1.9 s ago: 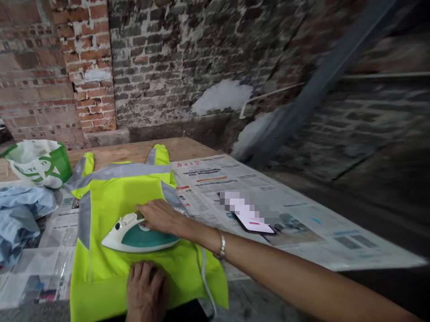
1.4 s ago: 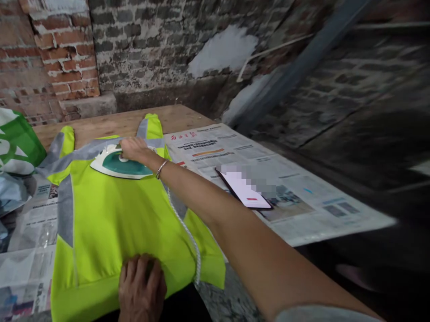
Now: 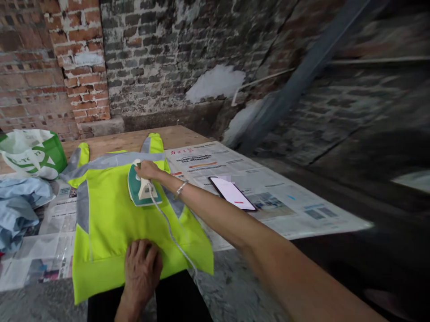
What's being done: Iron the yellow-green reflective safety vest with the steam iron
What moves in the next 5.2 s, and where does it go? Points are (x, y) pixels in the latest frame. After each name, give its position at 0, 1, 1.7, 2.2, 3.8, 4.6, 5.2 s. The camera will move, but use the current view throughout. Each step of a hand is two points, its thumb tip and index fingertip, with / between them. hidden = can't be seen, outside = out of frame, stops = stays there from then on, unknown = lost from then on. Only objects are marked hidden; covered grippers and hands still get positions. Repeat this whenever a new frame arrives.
white and teal steam iron: (143, 185) (134, 201) (117, 194) (112, 202) (137, 199) (143, 194) (138, 179)
left hand: (153, 252)/(158, 250) (113, 229)/(115, 219) (99, 204)/(94, 197) (93, 202)/(94, 197) (99, 201)/(96, 193) (153, 203)/(137, 195) (144, 187)/(135, 177)
right hand: (136, 168)/(139, 171) (127, 183)/(132, 190) (107, 177)/(112, 181) (102, 185)/(107, 189) (139, 168)/(141, 174) (148, 183)/(147, 175) (154, 183)/(152, 176)

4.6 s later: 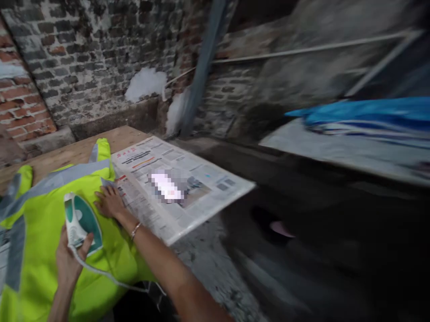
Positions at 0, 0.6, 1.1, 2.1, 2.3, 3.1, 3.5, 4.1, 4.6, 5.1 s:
white and teal steam iron: (81, 224) (80, 205) (85, 234) (52, 223) (52, 213) (35, 220) (59, 231) (88, 222) (90, 195) (63, 250)
left hand: (90, 233)/(78, 226) (85, 213)/(78, 203) (86, 249)/(79, 225) (55, 231)/(51, 226) (55, 220)/(50, 217) (39, 227)/(35, 223) (61, 244)/(57, 234) (95, 237)/(88, 222) (99, 201)/(90, 194) (68, 269)/(61, 255)
right hand: (97, 203)/(96, 193) (103, 201)/(102, 193) (106, 200)/(102, 194) (108, 200)/(103, 195) (106, 201)/(104, 195) (108, 199)/(104, 195) (109, 198)/(104, 194) (114, 195)/(106, 192) stops

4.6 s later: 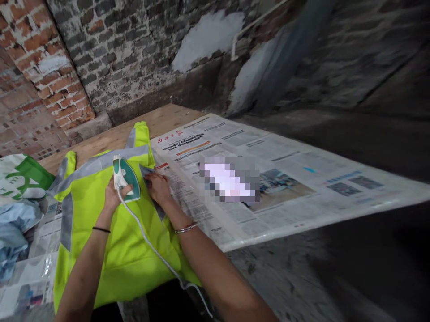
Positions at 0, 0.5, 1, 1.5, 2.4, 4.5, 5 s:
white and teal steam iron: (125, 180) (101, 226) (102, 233) (130, 223) hidden (87, 199) (125, 198)
left hand: (134, 186)/(125, 178) (105, 243)/(99, 229) (108, 252)/(100, 237) (137, 243)/(129, 227) unknown

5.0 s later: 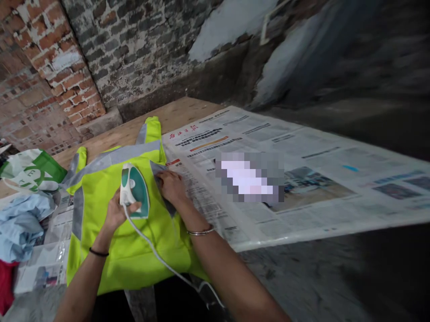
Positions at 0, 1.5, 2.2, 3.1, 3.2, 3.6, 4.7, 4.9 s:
white and teal steam iron: (134, 191) hidden (138, 183) (114, 215) (106, 206) (97, 195) (124, 185) (105, 199)

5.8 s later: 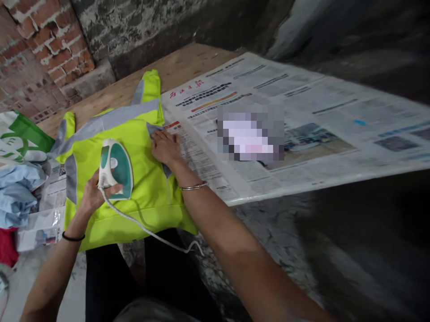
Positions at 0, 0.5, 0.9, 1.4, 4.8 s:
white and teal steam iron: (116, 170) (127, 136) (102, 169) (92, 159) (110, 175)
left hand: (120, 186)/(112, 173) (138, 144)/(127, 138) (109, 182)/(100, 176) (99, 162)/(93, 160) (116, 188)/(109, 178)
right hand: (153, 141)/(149, 134) (156, 142)/(150, 137) (154, 142)/(147, 137) (151, 142)/(145, 137) (163, 182)/(157, 174)

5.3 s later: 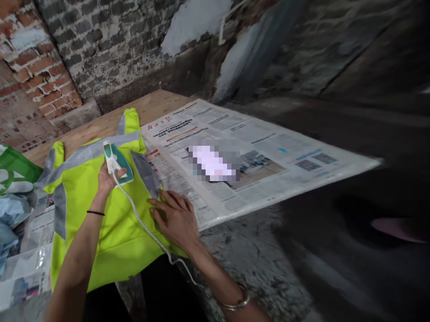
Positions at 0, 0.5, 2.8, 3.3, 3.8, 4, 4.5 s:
white and teal steam iron: (117, 164) hidden (117, 166) (99, 213) (104, 208) (110, 206) (106, 202)
right hand: (155, 209)/(148, 201) (155, 207)/(153, 196) (154, 208)/(151, 197) (153, 209)/(151, 198) (155, 208)/(152, 201) (149, 189)/(148, 188) (94, 192)/(97, 186)

